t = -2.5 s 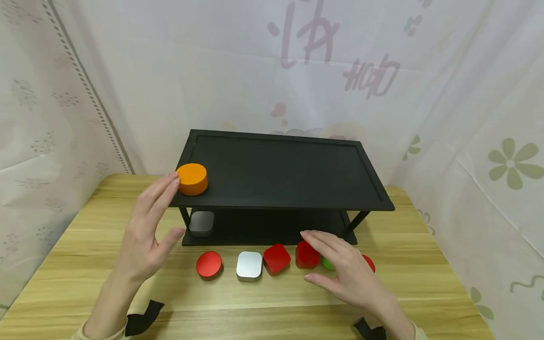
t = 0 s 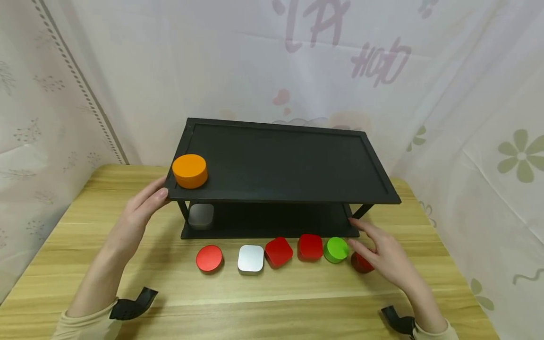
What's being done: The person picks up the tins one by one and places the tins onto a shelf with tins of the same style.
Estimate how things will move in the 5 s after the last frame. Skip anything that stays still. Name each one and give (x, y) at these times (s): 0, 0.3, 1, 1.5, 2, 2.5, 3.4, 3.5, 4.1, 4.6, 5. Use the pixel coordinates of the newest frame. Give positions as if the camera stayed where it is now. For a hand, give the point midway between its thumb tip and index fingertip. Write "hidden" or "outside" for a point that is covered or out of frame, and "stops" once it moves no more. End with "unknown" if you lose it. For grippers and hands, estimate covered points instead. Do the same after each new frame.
green round tin: (336, 249) (336, 249) (336, 249) (336, 252) (336, 252) (338, 250) (337, 245) (336, 245) (332, 244) (329, 243) (326, 236)
right hand: (343, 233) (340, 239) (331, 249) (330, 252) (330, 254) (331, 251) (330, 246) (329, 244) (326, 243) (324, 241) (322, 233)

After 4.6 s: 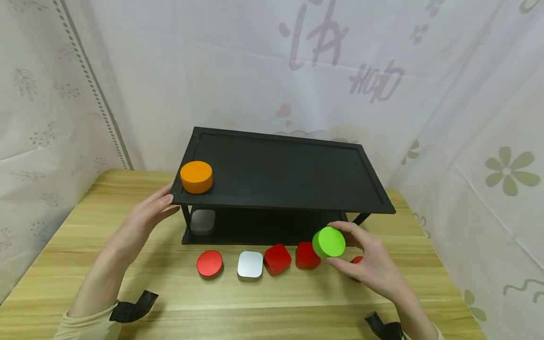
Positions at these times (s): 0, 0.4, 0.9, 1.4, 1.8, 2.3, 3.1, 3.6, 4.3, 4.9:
green round tin: (329, 243) (327, 235) (320, 219) (306, 203) (299, 198) (279, 188) (261, 183) (254, 181) (249, 180) (246, 180)
right hand: (323, 246) (321, 237) (314, 222) (299, 205) (292, 200) (271, 189) (252, 182) (245, 180) (240, 180) (237, 181)

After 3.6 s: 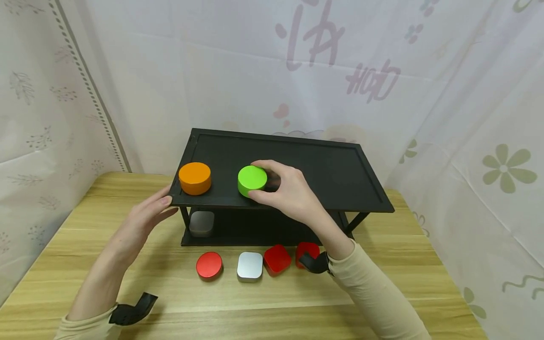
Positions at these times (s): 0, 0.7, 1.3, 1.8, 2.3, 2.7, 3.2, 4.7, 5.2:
right hand: (243, 181) (239, 181) (235, 181) (236, 180) (243, 179) (254, 186) (270, 196) (324, 222) (331, 228)

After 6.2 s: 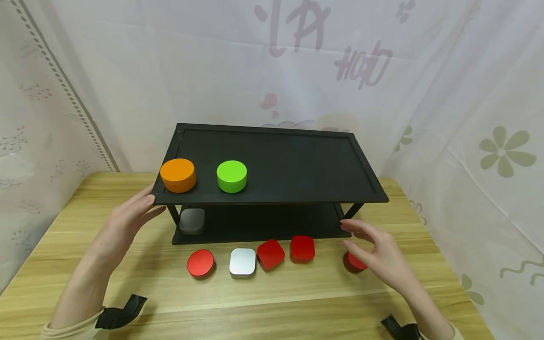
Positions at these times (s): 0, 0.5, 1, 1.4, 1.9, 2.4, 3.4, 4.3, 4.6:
dark red round tin: (355, 262) (355, 262) (355, 262) (355, 262) (355, 262) (356, 259) (355, 248) (350, 243) (349, 239)
right hand: (336, 235) (338, 239) (339, 248) (340, 254) (345, 258) (348, 260) (345, 248) (341, 243) (340, 240)

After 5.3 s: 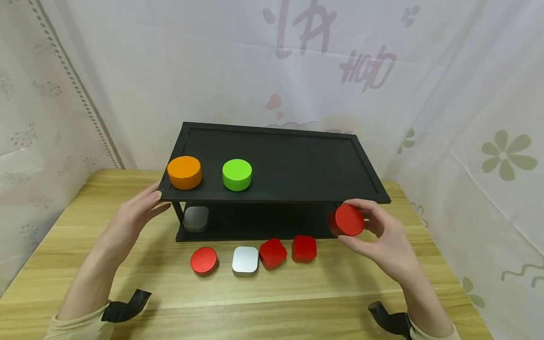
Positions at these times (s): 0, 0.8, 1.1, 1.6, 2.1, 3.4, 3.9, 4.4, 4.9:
dark red round tin: (347, 221) (329, 199) (319, 189) (308, 181) (297, 177) (290, 176) stops
right hand: (338, 223) (321, 199) (310, 189) (298, 180) (288, 175) (280, 175) (282, 175) stops

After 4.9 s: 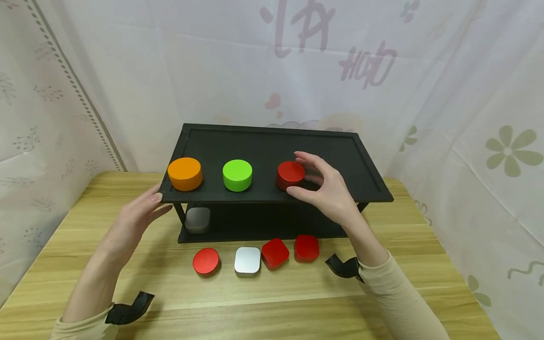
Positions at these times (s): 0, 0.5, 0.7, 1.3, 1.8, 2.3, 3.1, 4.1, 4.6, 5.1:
right hand: (285, 172) (291, 174) (295, 175) (286, 192) (266, 212) (248, 222) (219, 235) (195, 249) (189, 255) (188, 259)

